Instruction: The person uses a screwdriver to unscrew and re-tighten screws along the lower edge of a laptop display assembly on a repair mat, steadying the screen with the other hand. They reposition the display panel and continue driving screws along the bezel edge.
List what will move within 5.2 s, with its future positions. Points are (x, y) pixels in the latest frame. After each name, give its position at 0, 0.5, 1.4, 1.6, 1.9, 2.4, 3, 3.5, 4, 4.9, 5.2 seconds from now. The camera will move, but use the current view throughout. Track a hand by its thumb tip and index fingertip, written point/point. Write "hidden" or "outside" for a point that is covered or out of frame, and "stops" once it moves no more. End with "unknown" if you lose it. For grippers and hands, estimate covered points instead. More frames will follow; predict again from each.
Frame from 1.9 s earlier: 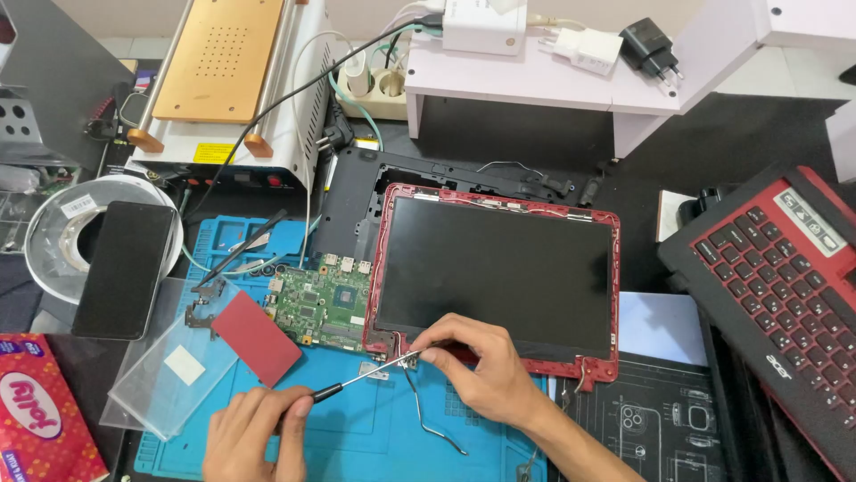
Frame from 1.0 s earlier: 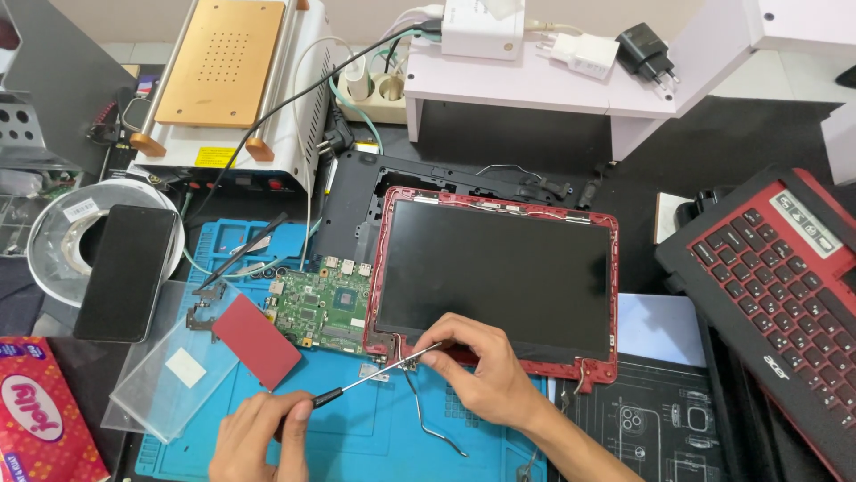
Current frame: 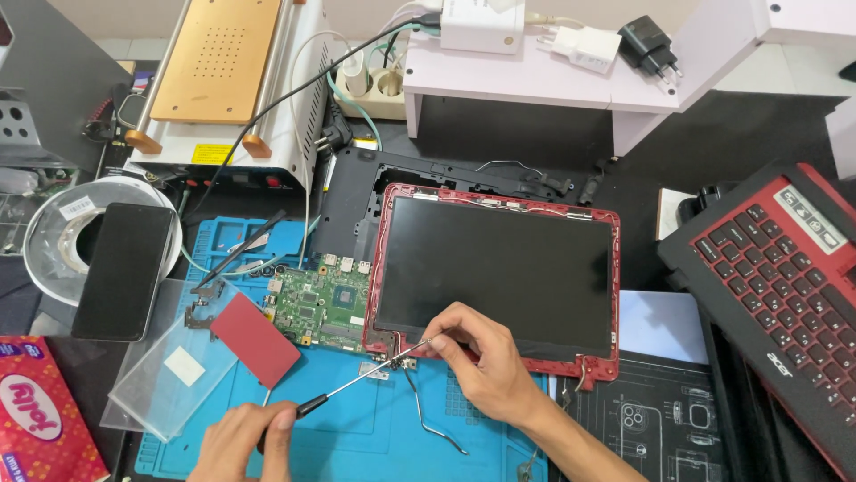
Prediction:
black-handled screwdriver: (318, 400) (313, 402) (284, 389) (281, 376) (292, 365) (299, 359) (308, 352) (315, 353) (333, 367) (348, 348) (342, 349)
left hand: (286, 408)/(287, 410) (287, 412)/(281, 409) (261, 419)/(254, 388) (256, 403)/(244, 381) (268, 391)/(260, 363) (270, 385)/(269, 351) (282, 375)/(279, 344) (289, 382)/(289, 352) (322, 384)/(338, 351) (330, 381)/(324, 356) (335, 375)/(308, 365)
right hand: (433, 340)/(430, 341) (427, 344)/(426, 342) (410, 366)/(398, 329) (404, 374)/(393, 331) (404, 372)/(390, 331) (404, 374)/(390, 344) (406, 374)/(391, 340) (405, 370)/(388, 338) (408, 372)/(385, 337) stops

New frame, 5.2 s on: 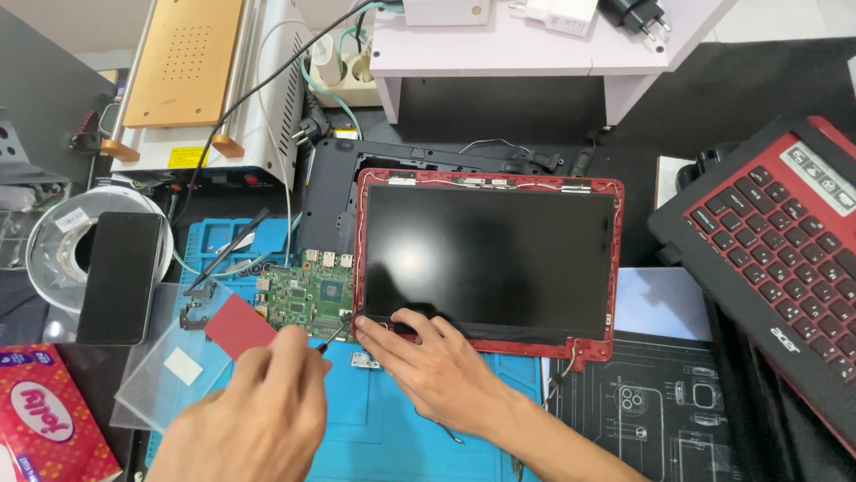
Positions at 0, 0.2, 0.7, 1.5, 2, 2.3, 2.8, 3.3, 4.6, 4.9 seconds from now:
black-handled screwdriver: (320, 351) (335, 339) (338, 336) (284, 348) (308, 383) (313, 386) (311, 385) (311, 385) (296, 400) (290, 400)
left hand: (314, 378)/(285, 369) (312, 389)/(309, 350) (301, 386)/(286, 365) (275, 373)/(251, 363) (289, 396)/(284, 388) (297, 396)/(289, 389) (297, 398)/(288, 385) (296, 399)/(286, 384) (274, 412)/(268, 401) (267, 411)/(260, 402)
right hand: (399, 369)/(363, 335) (397, 370)/(362, 334) (394, 370)/(362, 335) (389, 375)/(366, 342) (398, 360)/(393, 323) (399, 364)/(392, 342) (397, 368)/(392, 347) (396, 367)/(392, 352) (407, 346)/(411, 337) (403, 350)/(407, 344)

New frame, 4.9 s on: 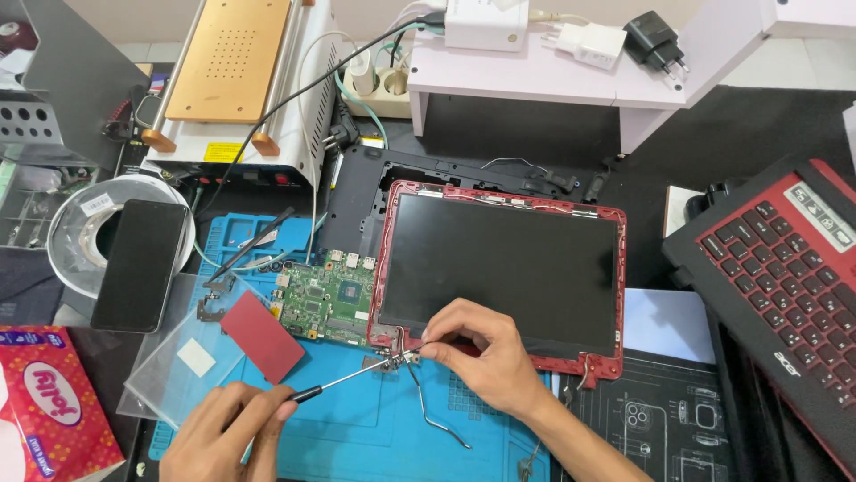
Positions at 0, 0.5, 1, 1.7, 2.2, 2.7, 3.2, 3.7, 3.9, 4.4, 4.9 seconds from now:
black-handled screwdriver: (310, 394) (297, 395) (303, 383) (331, 379) (353, 363) (328, 377) (337, 376) (319, 384) (332, 384) (347, 383) (357, 385)
left hand: (288, 403)/(282, 393) (262, 414)/(259, 385) (284, 409)/(275, 374) (322, 404)/(288, 421) (319, 401)/(318, 393) (323, 405)/(293, 382) (309, 410)/(307, 390) (293, 402)/(280, 399) (301, 404)/(287, 406) (302, 399)/(309, 397) (334, 405)/(315, 432)
right hand: (425, 352)/(429, 346) (408, 383)/(404, 337) (409, 373)/(394, 341) (412, 372)/(394, 338) (411, 372)/(395, 338) (413, 372)/(396, 338) (410, 372)/(395, 340) (416, 361)/(405, 339) (418, 363)/(405, 343) (420, 365)/(405, 345) (437, 363)/(405, 352)

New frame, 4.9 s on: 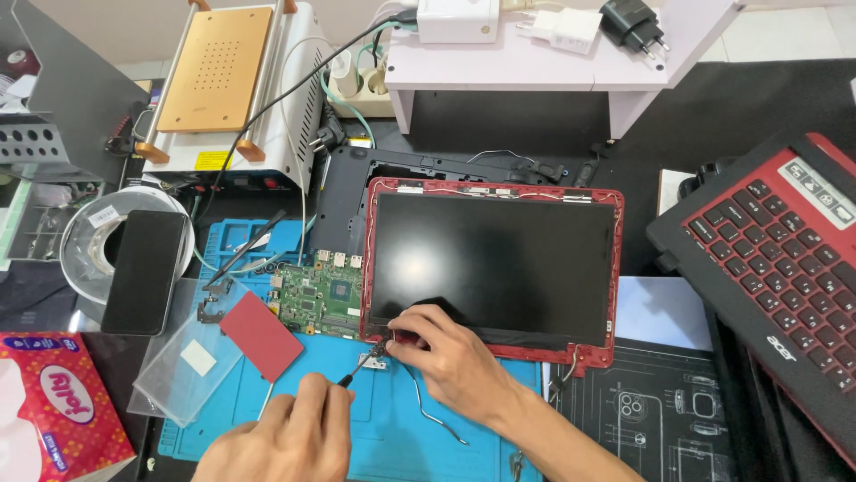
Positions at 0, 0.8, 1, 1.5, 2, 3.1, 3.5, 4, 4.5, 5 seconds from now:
black-handled screwdriver: (345, 382) (356, 379) (355, 376) (367, 369) (354, 379) (292, 391) (294, 404) (310, 405) stops
left hand: (323, 402)/(303, 427) (337, 409)/(317, 400) (323, 414)/(340, 396) (331, 406)/(328, 407) (337, 410)/(322, 409) (272, 414)/(255, 393) (274, 421)/(260, 412) (293, 428)/(281, 407) (297, 423)/(283, 400) (294, 410)/(279, 393)
right hand: (427, 358)/(394, 348) (422, 361)/(393, 347) (426, 362)/(393, 348) (421, 363)/(391, 347) (416, 361)/(393, 342) (403, 353)/(398, 322) (409, 340)/(409, 333) (401, 358)/(399, 341) (399, 366)/(397, 343) (401, 374)/(394, 349)

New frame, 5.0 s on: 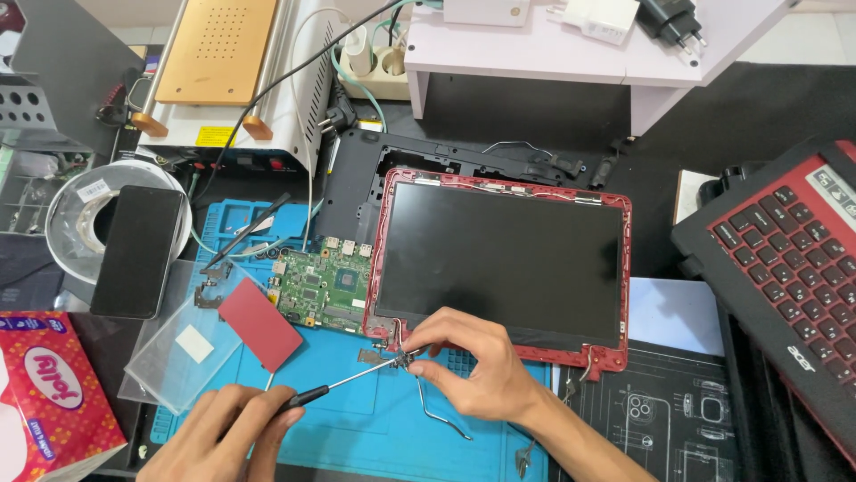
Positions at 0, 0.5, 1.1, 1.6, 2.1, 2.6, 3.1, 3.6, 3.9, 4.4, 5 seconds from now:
left hand: (299, 404)/(284, 387) (303, 403)/(288, 383) (305, 403)/(291, 384) (310, 408)/(291, 389) (308, 409)/(292, 387) (312, 411)/(294, 387) (305, 412)/(289, 391) (310, 411)/(291, 396) (312, 407)/(293, 397) (313, 407)/(296, 391) (289, 416)/(272, 400)
right hand: (413, 372)/(408, 346) (408, 382)/(403, 350) (414, 369)/(402, 350) (414, 370)/(406, 352) (425, 358)/(409, 348) (417, 369)/(405, 357) (420, 365)/(399, 348) (414, 368)/(410, 359) (414, 361)/(412, 357) (428, 342)/(427, 337) (434, 326)/(432, 328)

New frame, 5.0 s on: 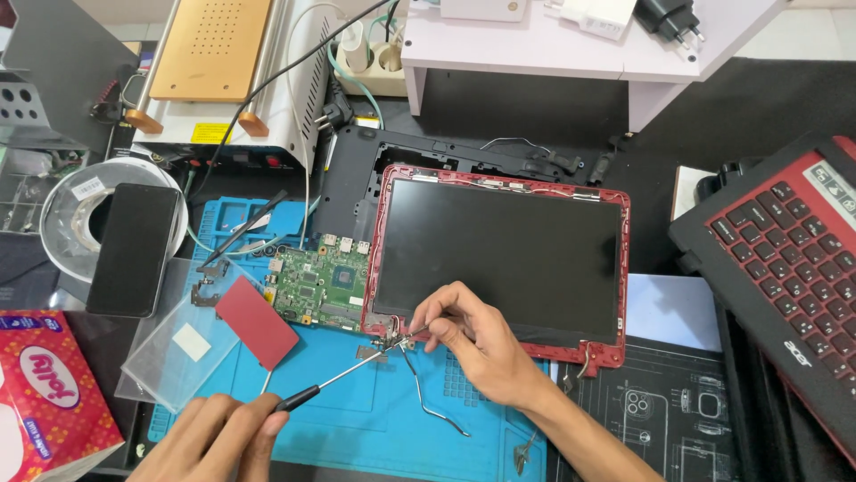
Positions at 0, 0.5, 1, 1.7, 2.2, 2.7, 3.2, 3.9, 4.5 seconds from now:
black-handled screwdriver: (305, 395) (292, 392) (293, 379) (309, 374) (322, 377) (329, 373) (332, 374) (337, 362) (340, 369)
left hand: (287, 413)/(270, 397) (252, 415)/(249, 383) (273, 403)/(262, 370) (301, 403)/(271, 389) (295, 409)/(275, 400) (315, 411)/(287, 393) (307, 408)/(288, 399) (317, 390)/(297, 388) (316, 391)/(297, 401)
right hand: (432, 322)/(431, 324) (420, 339)/(417, 335) (408, 354)/(394, 329) stops

